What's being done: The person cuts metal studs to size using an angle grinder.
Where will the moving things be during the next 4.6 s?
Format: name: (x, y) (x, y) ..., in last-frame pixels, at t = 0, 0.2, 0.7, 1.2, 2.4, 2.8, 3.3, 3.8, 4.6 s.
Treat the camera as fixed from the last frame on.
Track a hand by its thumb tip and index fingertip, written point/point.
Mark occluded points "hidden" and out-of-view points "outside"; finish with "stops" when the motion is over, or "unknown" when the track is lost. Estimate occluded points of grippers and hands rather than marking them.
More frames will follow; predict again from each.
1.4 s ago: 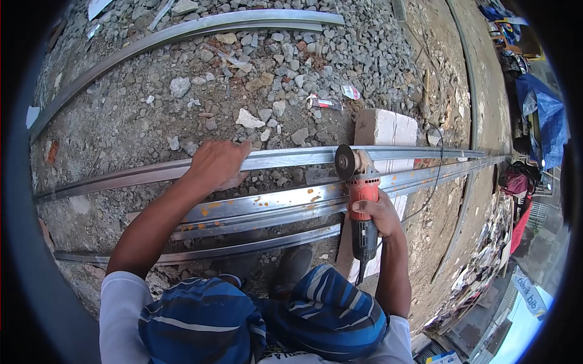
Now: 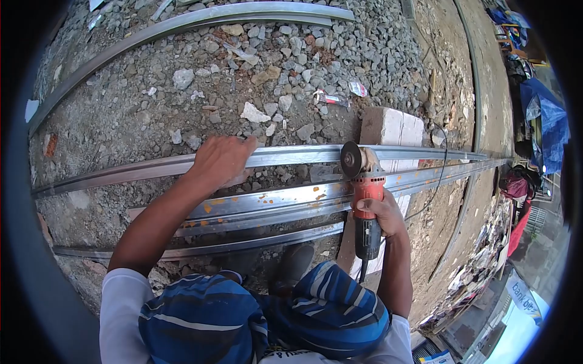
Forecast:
red and black angle grinder: (368, 198) (368, 197) (367, 199) (367, 198) (366, 193) (367, 192) (369, 186) (376, 206) (385, 222)
left hand: (246, 171)/(242, 149) (246, 171)/(242, 149) (244, 171)/(243, 148) (245, 171)/(243, 149) (245, 170)/(242, 150) (244, 171)/(243, 151) (246, 169)/(245, 149) (259, 175)/(245, 152) (267, 174)/(263, 144)
right hand: (360, 206)/(356, 190) (360, 205)/(356, 190) (357, 205)/(356, 192) (357, 204)/(356, 192) (357, 201)/(356, 187) (358, 198)/(356, 186) (360, 194)/(359, 184) (368, 208)/(366, 196) (388, 244)/(384, 231)

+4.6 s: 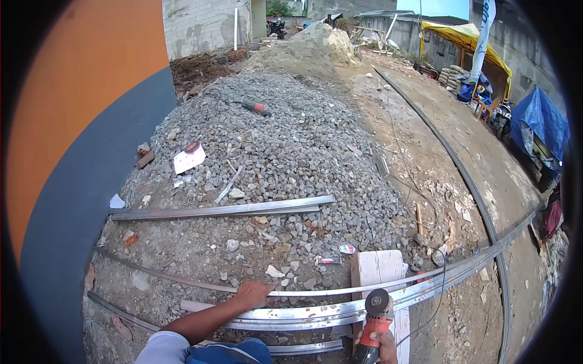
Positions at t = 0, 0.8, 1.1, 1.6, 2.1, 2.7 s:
red and black angle grinder: (374, 330) (390, 327) (389, 326) (383, 321) (375, 335) (360, 330)
right hand: (381, 346)/(378, 339) (393, 328)/(385, 317) (389, 331)/(380, 321) (383, 330)/(375, 316) (373, 338)/(375, 323) (356, 334)/(354, 326)

